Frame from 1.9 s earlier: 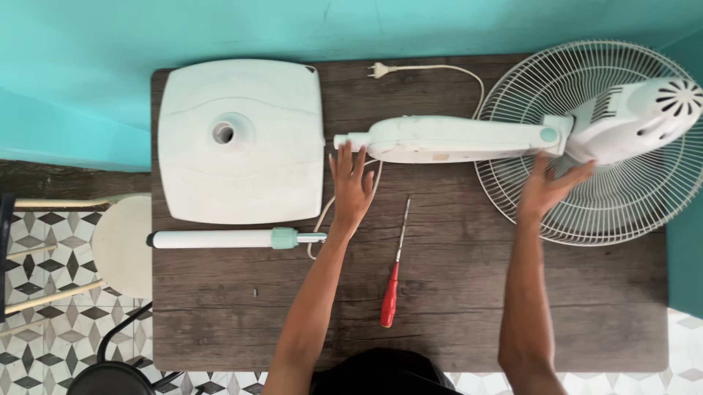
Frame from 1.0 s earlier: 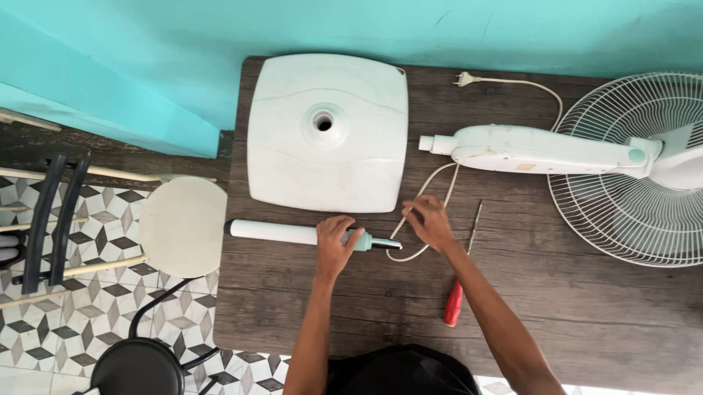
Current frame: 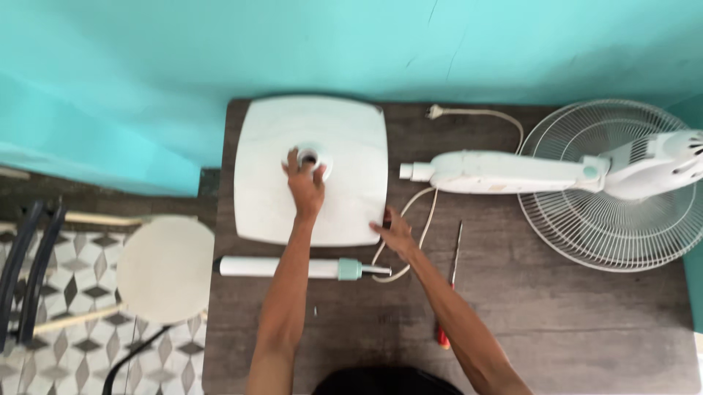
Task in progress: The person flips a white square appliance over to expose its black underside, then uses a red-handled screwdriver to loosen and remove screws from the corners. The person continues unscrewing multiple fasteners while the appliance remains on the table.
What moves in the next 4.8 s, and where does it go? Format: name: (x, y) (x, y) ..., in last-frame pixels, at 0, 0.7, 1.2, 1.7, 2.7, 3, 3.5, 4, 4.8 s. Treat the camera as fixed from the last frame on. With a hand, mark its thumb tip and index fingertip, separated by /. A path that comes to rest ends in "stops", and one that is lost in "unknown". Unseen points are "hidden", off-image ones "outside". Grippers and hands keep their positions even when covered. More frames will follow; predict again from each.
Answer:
white square fan base with black underside: (311, 170) (334, 147) (347, 138) (310, 163) (312, 165) (313, 168) (309, 170) (316, 172) (313, 162)
left hand: (322, 164)/(315, 159) (286, 152)/(286, 148) (314, 156)/(322, 153) (288, 185)/(255, 133) (258, 193)/(237, 158) (257, 202)/(235, 179) (253, 201)/(233, 187) (266, 214)/(241, 201) (319, 276)/(314, 256)
right hand: (370, 225)/(383, 207) (360, 212)/(373, 181) (322, 213)/(337, 177) (266, 226)/(271, 196) (362, 204)/(401, 190) (360, 206)/(402, 190) (362, 210)/(403, 184) (382, 221)/(408, 195) (456, 280)/(461, 272)

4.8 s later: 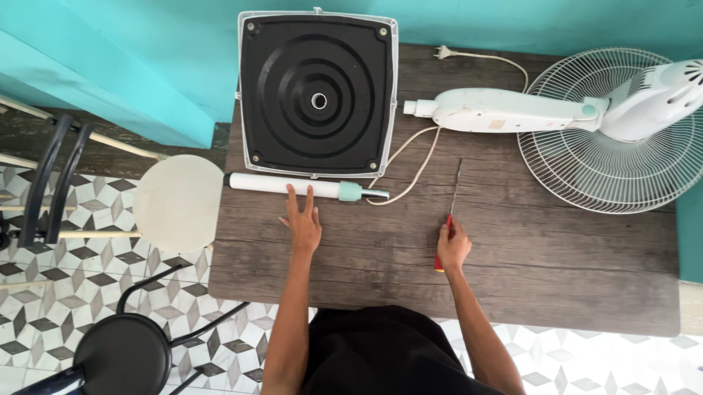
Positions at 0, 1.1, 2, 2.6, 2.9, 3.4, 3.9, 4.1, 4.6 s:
red-handled screwdriver: (448, 227) (380, 236) (378, 233) (372, 229) (363, 220) (372, 226) (372, 227) (371, 226) (377, 222)
left hand: (315, 210)/(312, 189) (312, 195)/(309, 179) (321, 178)/(321, 162) stops
right hand: (445, 224)/(450, 218) (376, 249)/(385, 222) (375, 251)/(384, 224) (372, 247)/(380, 221) (365, 238)/(369, 222) (371, 246)/(379, 218) (371, 248)/(380, 216) (372, 248)/(380, 216) (377, 236)/(384, 215)

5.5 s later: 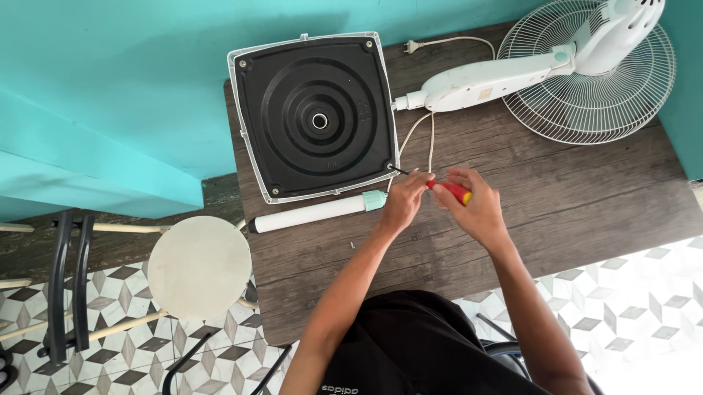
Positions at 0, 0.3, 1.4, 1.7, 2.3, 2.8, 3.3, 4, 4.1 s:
red-handled screwdriver: (438, 187) (437, 163) (439, 158) (437, 159) (446, 157) (446, 162) (446, 164) (443, 162) (440, 162)
left hand: (427, 186)/(434, 178) (425, 166)/(433, 161) (430, 164)/(429, 161) (432, 168)/(423, 161) (437, 164)/(441, 159) (438, 172)/(444, 156) (432, 166)/(438, 160) (434, 171)/(439, 162) (432, 166)/(433, 162)
right hand: (438, 188)/(454, 170) (423, 162)/(436, 168) (428, 164)/(461, 156) (441, 168)/(451, 155) (443, 162)/(459, 134) (462, 170)/(453, 155) (467, 175)/(452, 149) (464, 172)/(449, 155) (473, 171)/(447, 154)

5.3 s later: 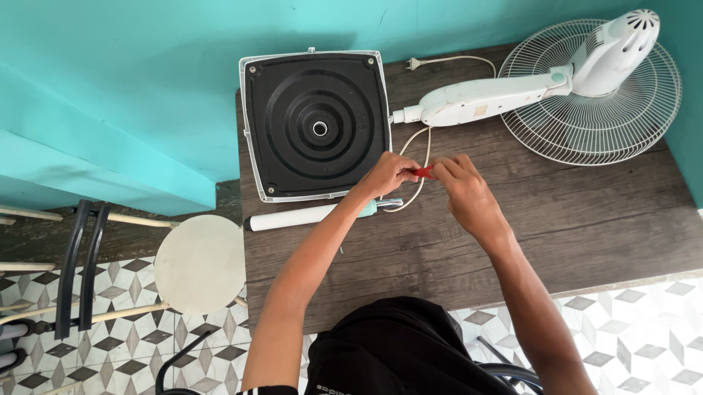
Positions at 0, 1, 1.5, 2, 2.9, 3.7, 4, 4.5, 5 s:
left hand: (417, 178)/(423, 172) (415, 178)/(422, 172) (413, 181)/(418, 172) (414, 176)/(411, 170) (406, 179)/(403, 173) (399, 179)/(396, 174) (401, 181)/(402, 175) (399, 185)/(391, 178) (398, 189)/(391, 178)
right hand: (455, 181)/(435, 171) (446, 180)/(438, 169) (449, 180)/(438, 162) (430, 184)/(432, 152) (423, 180)/(443, 150) (427, 180)/(445, 150) (433, 172)/(443, 159) (439, 176)/(454, 162) (432, 177)/(440, 157)

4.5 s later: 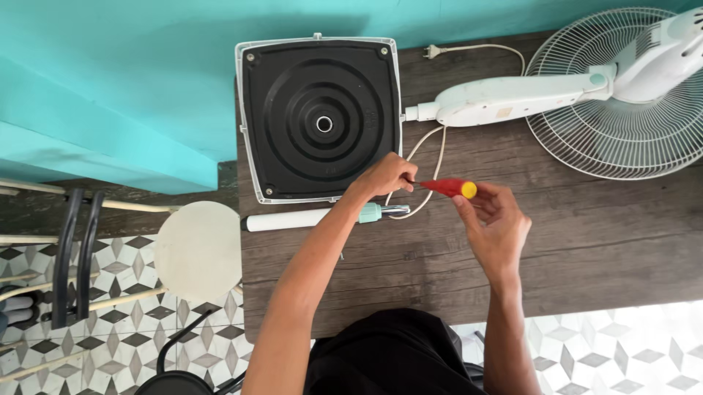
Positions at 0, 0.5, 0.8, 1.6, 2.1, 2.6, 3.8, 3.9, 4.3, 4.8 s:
red-handled screwdriver: (437, 185) (437, 191) (440, 191) (450, 188) (450, 192) (452, 201) (455, 190) (457, 191) (444, 203) (418, 220)
small metal screw: hidden hidden hidden hidden hidden (391, 186) (389, 179) (387, 178) (360, 197) (340, 222)
left hand: (412, 189)/(404, 181) (411, 194)/(404, 181) (411, 194)/(412, 190) (409, 189)/(421, 178) (416, 192)/(413, 184) (379, 181)/(392, 175) (387, 184)/(387, 179) (387, 179)/(384, 175) (357, 196)/(355, 192) (326, 236)/(326, 234)
right hand: (458, 197)/(477, 180) (450, 198)/(461, 177) (455, 204)/(475, 172) (471, 201)/(478, 184) (461, 203)/(482, 184) (469, 210)/(469, 192) (471, 200)/(483, 182) (475, 202)/(485, 183) (470, 211)/(478, 194) (449, 226)/(456, 210)

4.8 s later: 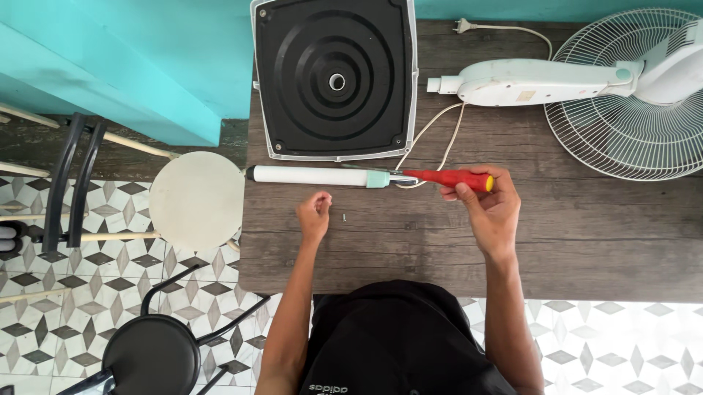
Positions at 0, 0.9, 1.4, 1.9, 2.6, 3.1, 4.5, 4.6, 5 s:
red-handled screwdriver: (431, 176) (372, 187) (303, 193) (281, 195) (272, 198) (272, 198) (200, 130) (194, 132) hidden
small metal screw: (350, 175) (309, 214) (286, 215) stops
left hand: (328, 198)/(329, 195) (321, 212)/(320, 202) (293, 184)/(288, 166) (279, 178)/(275, 159) (272, 173)/(271, 162) (271, 174)/(270, 163) (258, 144)/(255, 139) (251, 143)/(242, 126) (267, 151)/(261, 142)
right hand: (461, 184)/(470, 169) (397, 200)/(410, 188) (316, 216)/(323, 203) (268, 223)/(269, 212) (258, 227)/(258, 217) (258, 228)/(258, 218) (181, 143)/(160, 125) (165, 152)/(166, 125) (191, 153)/(183, 149)

